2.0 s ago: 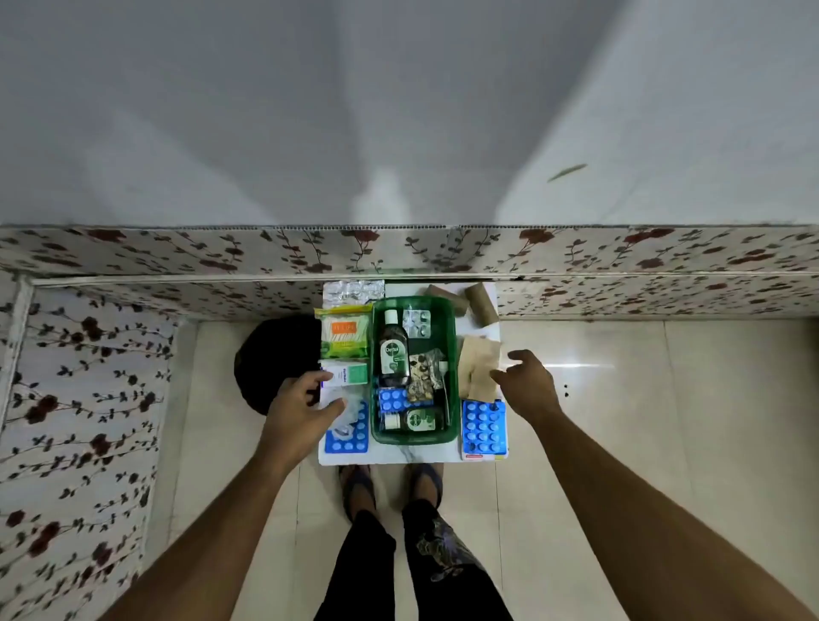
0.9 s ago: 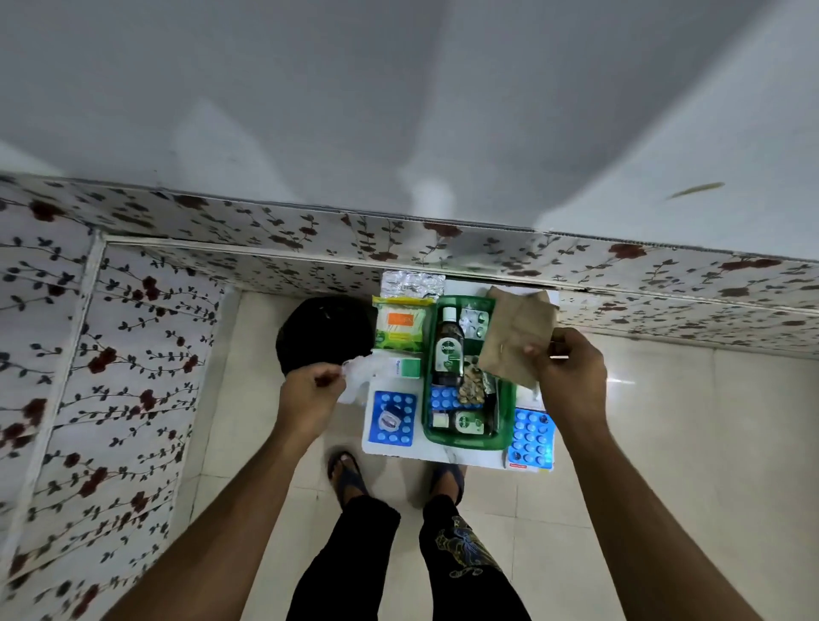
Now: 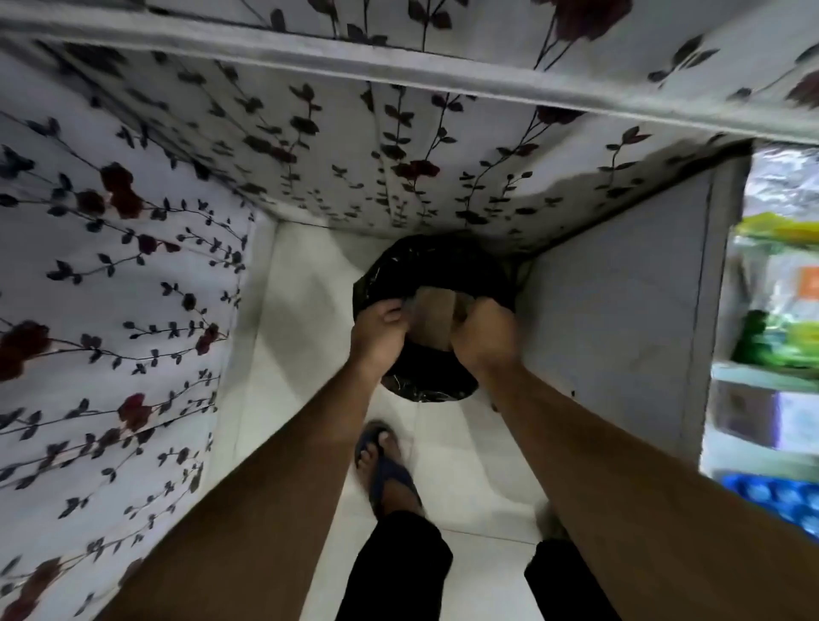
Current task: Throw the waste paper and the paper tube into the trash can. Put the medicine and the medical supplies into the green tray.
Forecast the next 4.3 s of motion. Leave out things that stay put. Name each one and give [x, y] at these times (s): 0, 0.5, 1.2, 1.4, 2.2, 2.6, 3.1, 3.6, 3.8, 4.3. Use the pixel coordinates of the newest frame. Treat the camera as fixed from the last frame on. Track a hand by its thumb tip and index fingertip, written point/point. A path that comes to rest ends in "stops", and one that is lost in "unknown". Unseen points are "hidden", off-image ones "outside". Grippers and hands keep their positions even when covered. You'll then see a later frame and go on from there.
crumpled white waste paper: [409, 311] [495, 325] hidden hidden hidden hidden hidden hidden hidden hidden
flat brown paper piece: [435, 318] [525, 319] hidden hidden hidden hidden hidden hidden hidden hidden
small white and green medicine box: [774, 417] [774, 417] [774, 417] [793, 418] outside outside stops
left hand: [412, 320]/[410, 306] [500, 388]/[524, 377] [781, 455]/[777, 376] [810, 476]/[776, 404] outside outside outside outside outside/[818, 516] outside
right hand: [455, 317]/[457, 330] [704, 362]/[686, 327] outside outside outside outside outside outside outside outside

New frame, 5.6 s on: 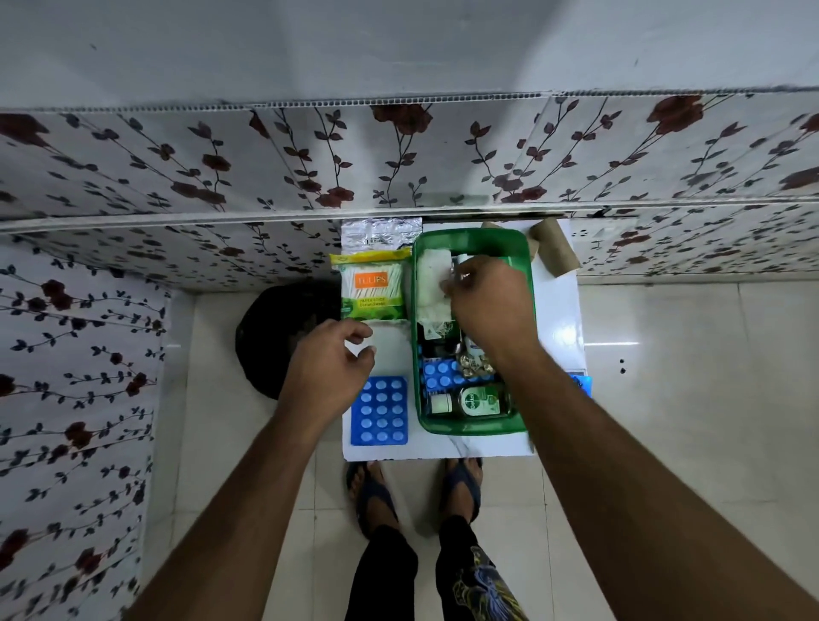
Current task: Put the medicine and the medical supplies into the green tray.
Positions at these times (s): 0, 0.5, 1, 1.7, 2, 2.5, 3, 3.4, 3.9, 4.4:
blue pill blister pack: [379, 410] [382, 414] [361, 405] [503, 388] [495, 413] hidden hidden hidden hidden hidden
blue pill blister pack: [581, 384] [563, 410] [588, 402] [595, 355] [475, 365] [458, 385] [469, 386] stops
yellow-green cotton swab packet: [372, 286] [372, 286] [372, 286] [372, 286] [372, 286] [372, 286] [374, 288] [376, 295] [433, 324] [491, 386]
brown bandage roll: [555, 246] [555, 246] [555, 246] [555, 246] [555, 246] [555, 246] [554, 237] [556, 245] [582, 270] [531, 286]
left hand: [370, 349]/[369, 333] [378, 428]/[365, 381] [337, 388]/[348, 364] [466, 371]/[487, 334] [375, 323]/[391, 305] [365, 328]/[365, 303] [392, 306]/[346, 263] [393, 309]/[350, 270] [432, 325]/[427, 289] [469, 375]/[467, 355]
right hand: [448, 276]/[457, 267] [560, 410]/[590, 383] [608, 392]/[624, 390] [632, 346]/[643, 337] [519, 348]/[504, 333] [500, 354]/[491, 328] [557, 230]/[571, 240] [566, 245]/[569, 249] [594, 282]/[595, 261] [544, 294]/[543, 283]

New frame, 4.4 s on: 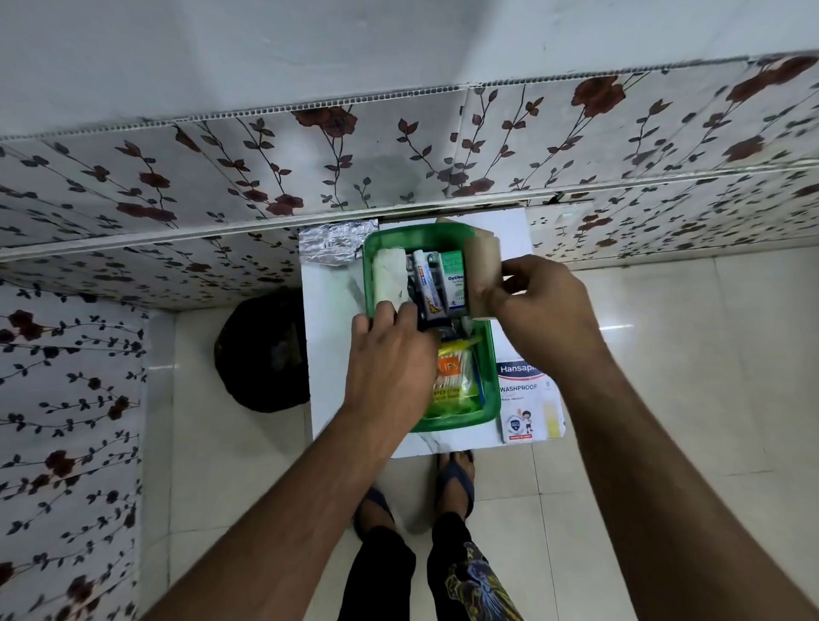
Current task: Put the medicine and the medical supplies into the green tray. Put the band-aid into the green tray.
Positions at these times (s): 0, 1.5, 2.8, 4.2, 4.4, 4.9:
yellow-green cotton swab packet: [450, 378] [441, 360] stops
brown bandage roll: [482, 275] [428, 281] [428, 281] [428, 281] [428, 281] hidden
brown bandage roll: [450, 223] [456, 224] [475, 262] [459, 274] stops
silver foil pill strip: [338, 242] [337, 247] [404, 288] [413, 294] [413, 294] hidden
Hansaplast band-aid pack: [530, 402] [530, 402] [530, 402] [531, 398] [552, 388] [441, 299]
left hand: [427, 369]/[424, 349] [331, 249]/[306, 227] [405, 332]/[390, 252] [540, 345]/[544, 327] [535, 342]/[544, 319] [422, 295]/[427, 238]
right hand: [487, 282]/[488, 271] [471, 230]/[470, 226] [475, 256]/[483, 269] [538, 398]/[557, 381] [568, 389]/[579, 382] [556, 339]/[564, 331]

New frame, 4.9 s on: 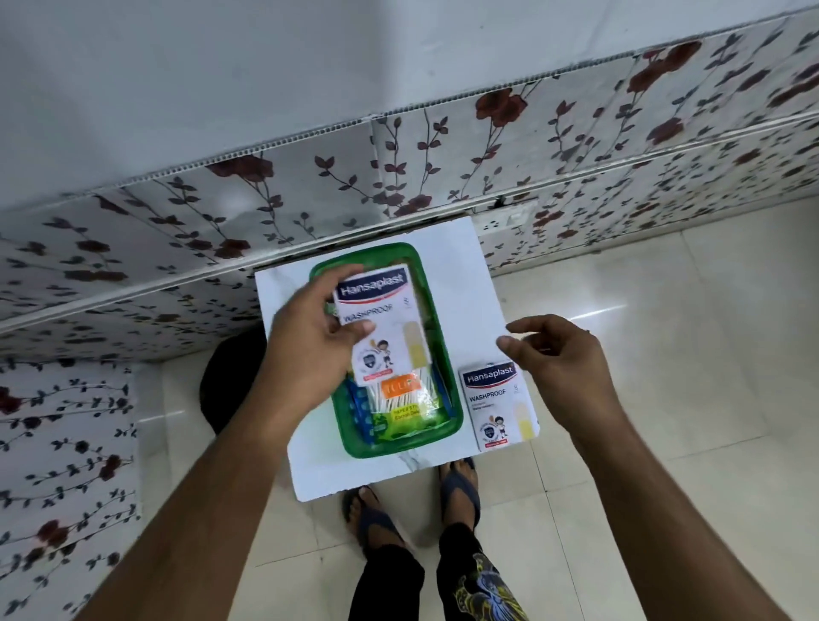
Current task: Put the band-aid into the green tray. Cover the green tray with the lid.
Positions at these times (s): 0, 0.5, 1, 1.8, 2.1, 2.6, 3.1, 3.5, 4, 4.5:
Hansaplast band-aid pack: [381, 323] [359, 312] [358, 310] [358, 310] [358, 310] [358, 310] [358, 310] [358, 310] hidden hidden
Hansaplast band-aid pack: [499, 405] [491, 403] [502, 369] [307, 408] [315, 401] [323, 394] [323, 394] [323, 394] hidden hidden
green plastic tray: [386, 350] [386, 350] [386, 350] [386, 350] [386, 350] [387, 349] [418, 331] [384, 355] [380, 365] [380, 365]
green lid with yellow label: hidden hidden hidden hidden hidden hidden [346, 360] [297, 373] [355, 358] [377, 356]
left hand: [363, 321]/[359, 265] [356, 328]/[328, 282] [331, 325]/[312, 291] [304, 374]/[303, 357] [310, 364]/[311, 349] [326, 373]/[337, 361] [337, 364]/[337, 351] [310, 362]/[281, 317] [419, 342]/[379, 307] [350, 353]/[325, 324]
right hand: [503, 344]/[511, 334] [494, 401]/[522, 371] [538, 352]/[533, 346] [376, 381]/[385, 338] [374, 414]/[372, 364] [434, 347]/[442, 346] [482, 336]/[478, 354] [443, 358]/[442, 373] [474, 356]/[453, 354] [423, 341]/[420, 327]

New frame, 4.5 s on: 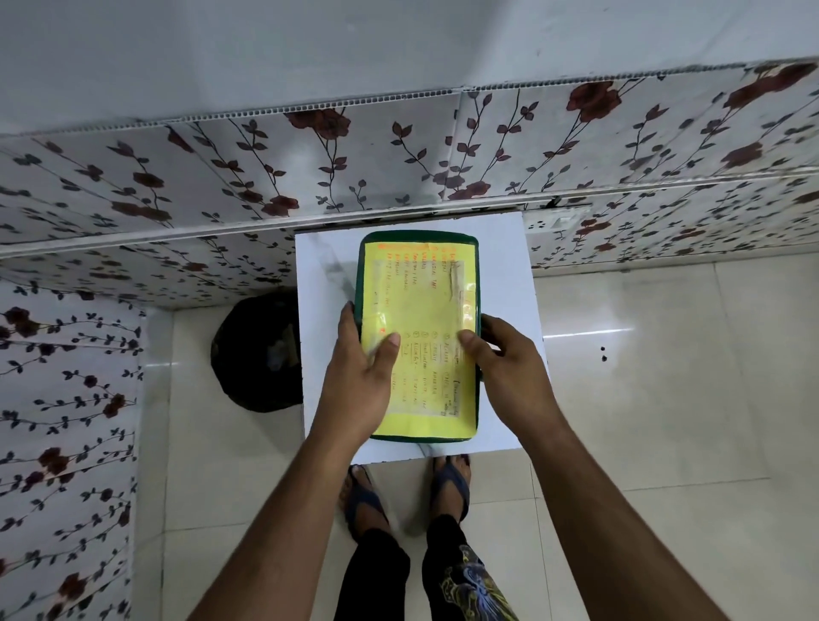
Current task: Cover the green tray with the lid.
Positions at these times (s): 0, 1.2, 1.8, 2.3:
left hand: [393, 329]/[370, 297] [358, 240]/[369, 246] [392, 413]/[377, 358] [399, 401]/[363, 348]
right hand: [467, 330]/[463, 315] [463, 240]/[450, 250] [440, 404]/[456, 352] [443, 396]/[471, 334]

